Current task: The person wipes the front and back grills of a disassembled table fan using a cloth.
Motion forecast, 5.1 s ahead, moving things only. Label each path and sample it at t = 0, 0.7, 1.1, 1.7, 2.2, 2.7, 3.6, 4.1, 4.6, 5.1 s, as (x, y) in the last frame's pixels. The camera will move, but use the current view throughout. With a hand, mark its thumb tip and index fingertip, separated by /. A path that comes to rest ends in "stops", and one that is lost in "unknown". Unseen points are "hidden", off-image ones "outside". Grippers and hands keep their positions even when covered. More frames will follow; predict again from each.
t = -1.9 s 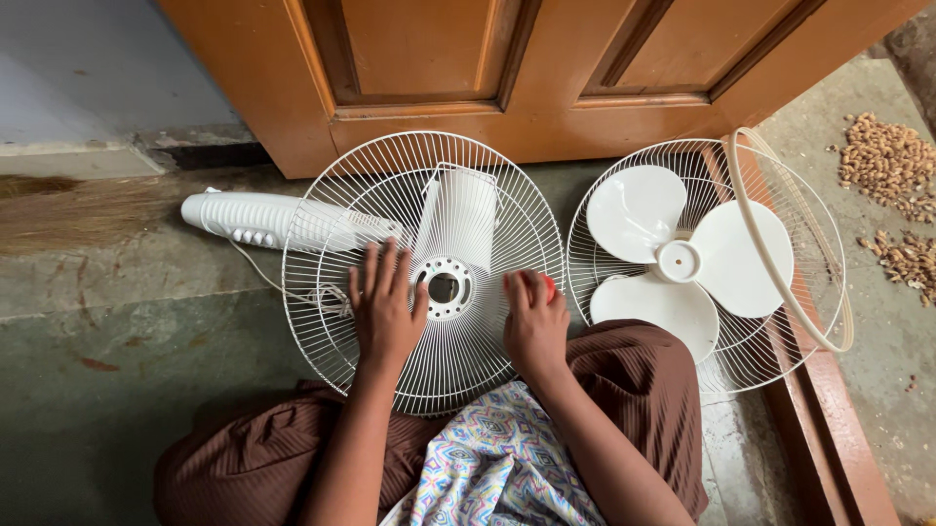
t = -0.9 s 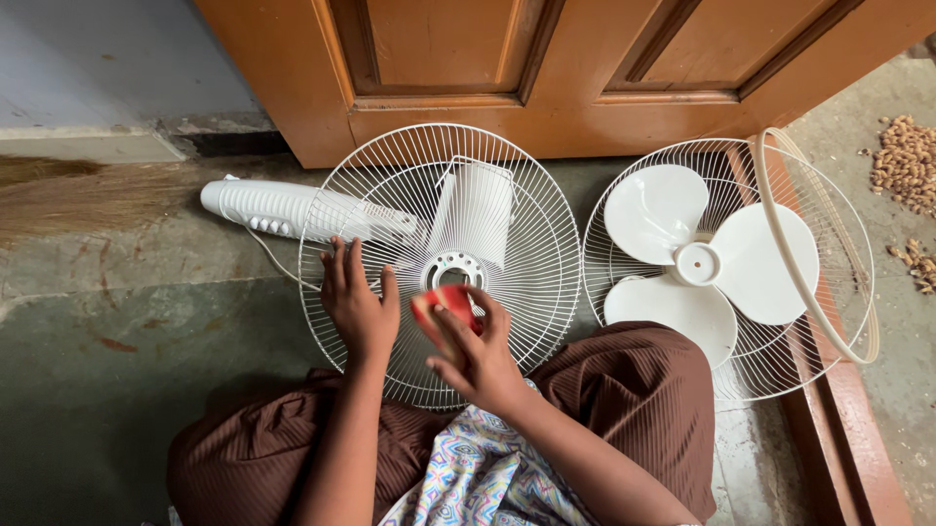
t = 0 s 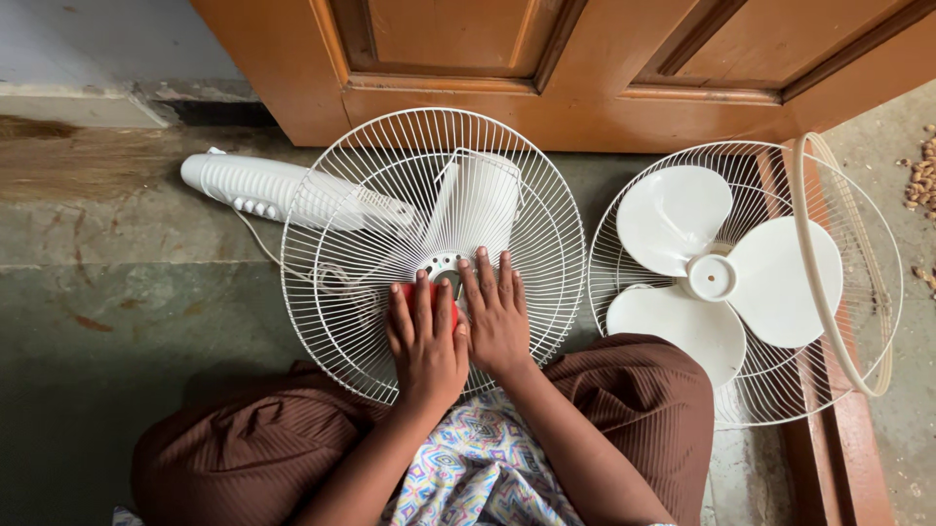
red and beige cloth: (424, 307) (408, 284) (381, 285) (344, 278) (303, 273) (292, 267) (344, 256) (397, 254) (348, 228) (323, 234)
left hand: (463, 325)/(443, 282) (439, 301)/(428, 259) (396, 279)/(381, 238) (361, 266)/(295, 242) (309, 256)/(269, 240) (299, 245)/(276, 224) (374, 259)/(328, 231) (420, 267)/(403, 232) (365, 235)/(343, 200) (336, 230)/(304, 200)

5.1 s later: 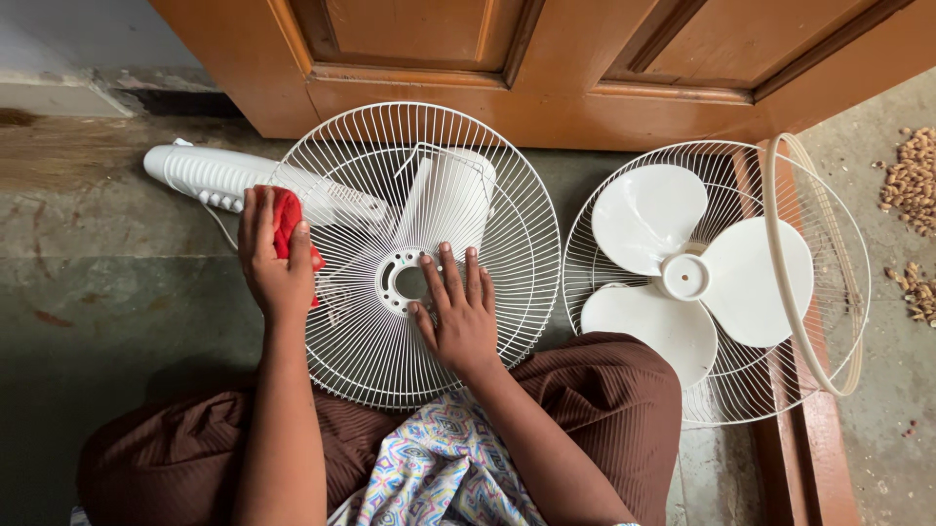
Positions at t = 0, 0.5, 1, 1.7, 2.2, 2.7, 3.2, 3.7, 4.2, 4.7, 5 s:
white wire fan grille with open hub: (406, 257) (410, 261) (403, 262) (381, 249) (391, 249) (389, 252) (377, 249) (387, 239) (388, 278) (393, 326) (402, 322)
red and beige cloth: (288, 228) (257, 245) (259, 256) (340, 284) (319, 326) (384, 347) (461, 297) (542, 296) (578, 324) (439, 306) (513, 325)
left hand: (302, 224)/(269, 192) (271, 236)/(239, 210) (269, 274)/(234, 229) (331, 288)/(323, 252) (270, 236)/(233, 227) (225, 237)/(250, 249) (204, 228)/(223, 250) (194, 244)/(212, 260) (191, 295)/(214, 310) (202, 340)/(222, 355) (205, 336)/(224, 355)

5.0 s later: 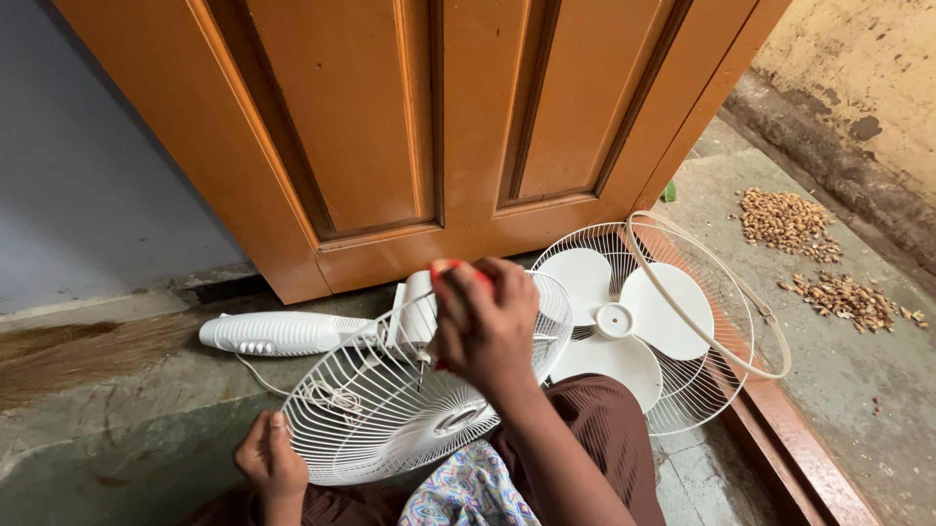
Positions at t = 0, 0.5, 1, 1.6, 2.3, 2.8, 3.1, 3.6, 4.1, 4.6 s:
white wire fan grille with open hub: (417, 387) (408, 378) (389, 389) (385, 374) (386, 368) (382, 366) (383, 364) (374, 364) (386, 384) (396, 402)
red and beige cloth: (455, 297) (548, 310) (483, 306) (532, 319) (513, 297) (535, 312) (543, 332) (532, 343) (476, 309) (387, 355)
left hand: (274, 417)/(286, 437) (256, 430)/(275, 437) (246, 432)/(265, 436) (228, 432)/(248, 439) (234, 426)/(256, 430) (229, 429)/(251, 432) (227, 429)/(249, 436) (213, 426)/(236, 411) (231, 428)/(256, 412) (283, 373)/(285, 377)
right hand: (445, 308)/(455, 269) (553, 277)/(554, 266) (470, 293)/(474, 260) (533, 293)/(538, 276) (514, 262)/(510, 243) (540, 269)/(531, 254) (561, 301)/(553, 282) (548, 301)/(538, 289) (467, 282)/(462, 252) (363, 341)/(374, 297)

